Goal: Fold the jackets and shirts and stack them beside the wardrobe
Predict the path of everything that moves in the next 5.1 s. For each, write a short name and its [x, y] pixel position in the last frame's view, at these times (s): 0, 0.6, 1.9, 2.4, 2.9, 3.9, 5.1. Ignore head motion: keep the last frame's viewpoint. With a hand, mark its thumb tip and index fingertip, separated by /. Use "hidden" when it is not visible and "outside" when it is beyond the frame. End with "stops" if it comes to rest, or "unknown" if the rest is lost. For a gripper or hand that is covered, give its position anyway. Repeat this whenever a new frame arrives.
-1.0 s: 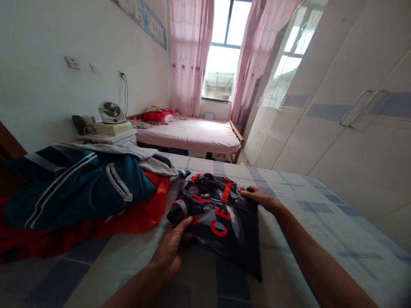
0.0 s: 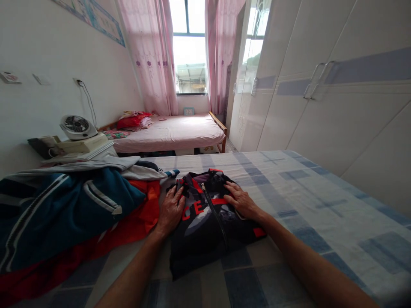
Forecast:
black jacket with red lettering: [209, 218] [210, 219] [320, 182] [315, 185] stops
left hand: [183, 196]/[182, 187] [178, 195]/[180, 188] [177, 196]/[179, 195] [179, 197]/[180, 196] stops
right hand: [226, 194]/[225, 185] [225, 186]/[222, 193] [336, 188]/[342, 189] [351, 185]/[389, 181] [231, 191]/[230, 181] [229, 195]/[225, 189] [228, 196]/[225, 190]

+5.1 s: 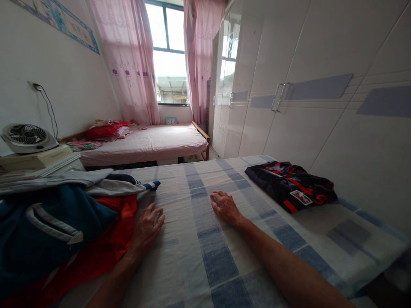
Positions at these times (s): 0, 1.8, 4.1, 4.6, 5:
teal jacket with grey sleeves: [51, 222] [160, 238] [199, 214] [191, 219] [193, 217]
left hand: [163, 214]/[164, 210] [185, 278]/[194, 265] outside unknown

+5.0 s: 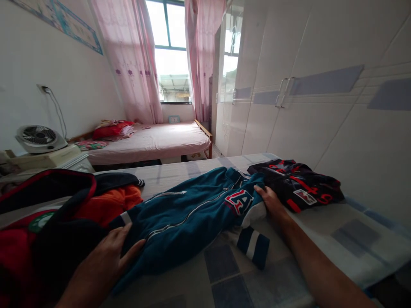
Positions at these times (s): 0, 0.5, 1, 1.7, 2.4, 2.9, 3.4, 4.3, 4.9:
teal jacket with grey sleeves: [193, 216] [201, 221] [204, 247] [198, 249] [199, 145] [202, 199] [207, 206] [205, 207] [211, 208]
left hand: [139, 239]/[131, 224] [125, 235]/[125, 222] [121, 240]/[119, 253] [127, 231]/[133, 233] [125, 143]/[126, 141] [141, 211]/[144, 211] [136, 224]/[136, 216] [174, 195]/[174, 193] [203, 170]/[203, 167]
right hand: [255, 186]/[255, 188] [281, 194]/[275, 181] [264, 188]/[263, 183] [247, 190]/[247, 194] [268, 128]/[267, 128] [258, 184]/[257, 183] unknown

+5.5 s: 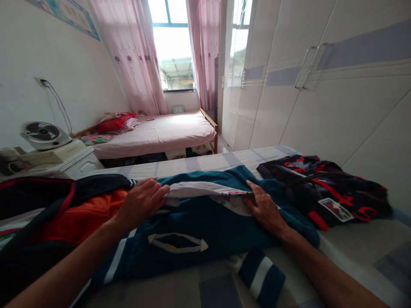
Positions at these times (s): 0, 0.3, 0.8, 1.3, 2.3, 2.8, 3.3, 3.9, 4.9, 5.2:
teal jacket with grey sleeves: [205, 218] [206, 219] [200, 221] [200, 219] [209, 214] [209, 215] [211, 218] [208, 211] [200, 215] [200, 208]
left hand: [167, 194]/[170, 188] [169, 225]/[170, 204] [122, 240]/[142, 224] [120, 260]/[138, 242] [202, 220]/[206, 204] [202, 219]/[206, 204] [201, 218]/[206, 204] [202, 219]/[206, 205] [171, 265]/[192, 236] [151, 252]/[176, 230]
right hand: [246, 197]/[247, 181] [247, 199]/[241, 195] [259, 208]/[254, 208] [264, 216]/[250, 206] [231, 177]/[226, 177] unknown

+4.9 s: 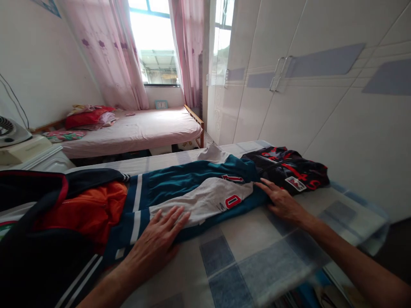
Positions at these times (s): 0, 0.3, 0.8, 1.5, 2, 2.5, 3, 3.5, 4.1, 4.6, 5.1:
teal jacket with grey sleeves: [196, 198] [196, 192] [201, 202] [202, 204] [202, 203] [203, 205] [204, 200] [207, 203] [204, 204] [209, 203] [202, 205]
left hand: [174, 238]/[192, 213] [155, 230]/[176, 211] [159, 189]/[162, 182] [153, 178]/[151, 176] [136, 189]/[143, 188] [135, 202]/[142, 205] [180, 194]/[183, 193] [211, 182]/[205, 172] [165, 201]/[165, 190] [197, 196]/[204, 198] [159, 190]/[158, 192]
right hand: [269, 201]/[254, 184] [271, 183]/[259, 178] [254, 167]/[250, 161] [223, 153]/[225, 157] [236, 157]/[232, 155] [242, 167]/[239, 169] [234, 174]/[226, 173] [249, 189]/[236, 192] [243, 178]/[239, 179] [242, 177]/[239, 179] [237, 166]/[240, 173]

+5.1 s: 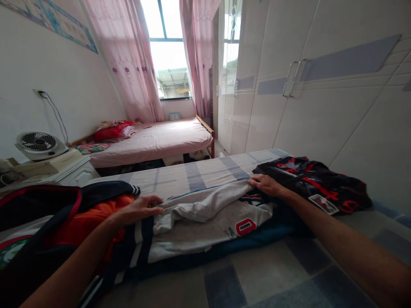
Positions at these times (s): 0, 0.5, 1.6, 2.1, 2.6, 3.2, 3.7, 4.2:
teal jacket with grey sleeves: [209, 224] [208, 223] [208, 223] [208, 223] [208, 223] [217, 221] [213, 223] [185, 227]
left hand: [163, 206]/[163, 207] [178, 236]/[183, 209] [161, 217]/[163, 204] [147, 206]/[152, 196] [166, 227]/[168, 211] [223, 224]/[221, 206] [230, 222]/[225, 206] [203, 212]/[216, 212]
right hand: [248, 180]/[252, 188] [237, 201]/[229, 195] [227, 187]/[228, 188] [231, 181]/[230, 178] [236, 193]/[236, 182] [307, 222]/[305, 219] [295, 214]/[294, 206] [203, 186]/[204, 175]

